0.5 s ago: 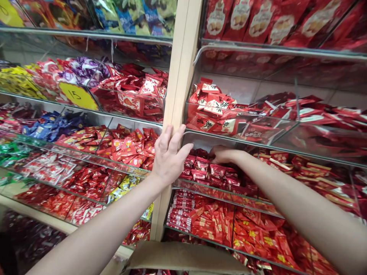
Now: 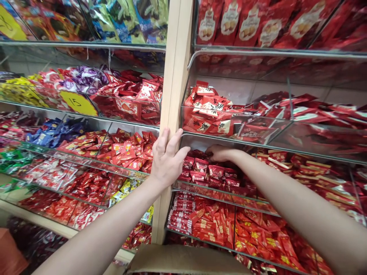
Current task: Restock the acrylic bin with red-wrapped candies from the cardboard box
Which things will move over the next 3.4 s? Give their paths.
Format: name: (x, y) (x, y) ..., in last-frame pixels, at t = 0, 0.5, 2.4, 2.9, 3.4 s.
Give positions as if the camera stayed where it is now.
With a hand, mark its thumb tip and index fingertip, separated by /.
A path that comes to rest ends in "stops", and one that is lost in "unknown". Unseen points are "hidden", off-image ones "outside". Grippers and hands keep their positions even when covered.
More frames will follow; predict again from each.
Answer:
red-wrapped candy: hidden hidden hidden outside (209, 256)

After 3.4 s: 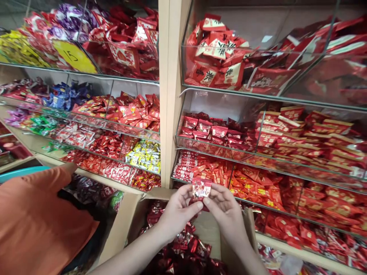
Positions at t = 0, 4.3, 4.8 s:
left hand: (205, 203)/(201, 188) (223, 120)/(224, 119) (224, 170)/(236, 172)

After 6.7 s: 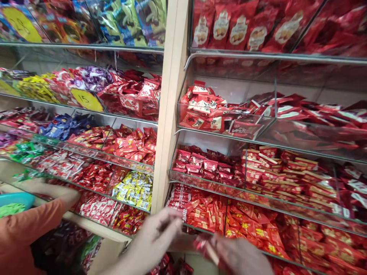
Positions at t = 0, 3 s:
left hand: (179, 220)/(182, 214) outside/(204, 271)
right hand: (222, 238)/(210, 229) outside/(203, 270)

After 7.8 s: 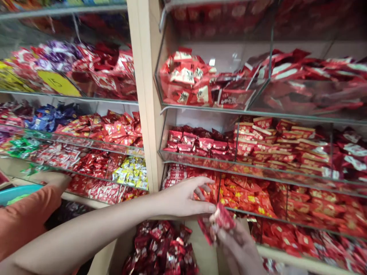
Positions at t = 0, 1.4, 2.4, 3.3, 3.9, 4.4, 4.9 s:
small bunch of red-wrapped candies: (217, 222) (197, 135) (203, 139) (202, 138) (199, 139) (196, 139) hidden
left hand: (216, 210)/(217, 184) (183, 137)/(187, 137) (201, 146)/(202, 134) (197, 146)/(200, 136) (190, 142)/(192, 138) (185, 143)/(186, 137) (195, 141)/(198, 134)
right hand: (218, 233)/(216, 218) (199, 137)/(200, 136) (210, 147)/(209, 143) (214, 145)/(211, 143) (213, 146)/(211, 144) (213, 144)/(209, 143) (215, 144)/(212, 143)

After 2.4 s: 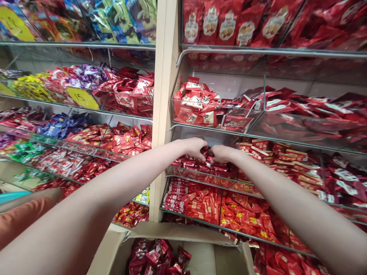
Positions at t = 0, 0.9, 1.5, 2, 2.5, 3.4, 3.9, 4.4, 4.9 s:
small bunch of red-wrapped candies: hidden hidden hidden hidden hidden hidden hidden (194, 260) (226, 241)
left hand: (206, 161)/(206, 150) (202, 161)/(204, 151) (195, 157)/(197, 153) (191, 158)/(191, 151) (200, 156)/(203, 150) (187, 175)/(191, 175) unknown

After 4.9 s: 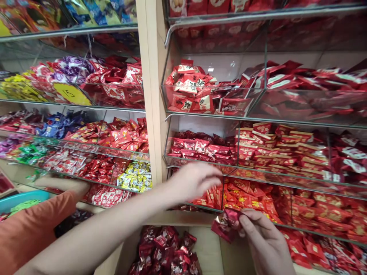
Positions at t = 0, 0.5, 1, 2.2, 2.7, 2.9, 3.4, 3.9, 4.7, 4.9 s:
small bunch of red-wrapped candies: (227, 224) (237, 228) (227, 176) hidden hidden hidden hidden hidden hidden hidden
left hand: (219, 182)/(223, 174) (204, 152)/(203, 154) (207, 150)/(207, 151) (213, 241)/(223, 216) (186, 152)/(188, 150) (185, 151)/(189, 149) (205, 155)/(204, 155) (198, 149)/(196, 151) (185, 149)/(187, 147) (185, 151)/(187, 151)
right hand: (239, 221)/(239, 215) (252, 228)/(251, 225) (241, 173)/(242, 175) (221, 226)/(219, 212) (238, 156)/(235, 145) (227, 147)/(215, 144) (225, 144)/(208, 138) (214, 153)/(209, 152) (201, 149)/(203, 150) (200, 152)/(203, 153)

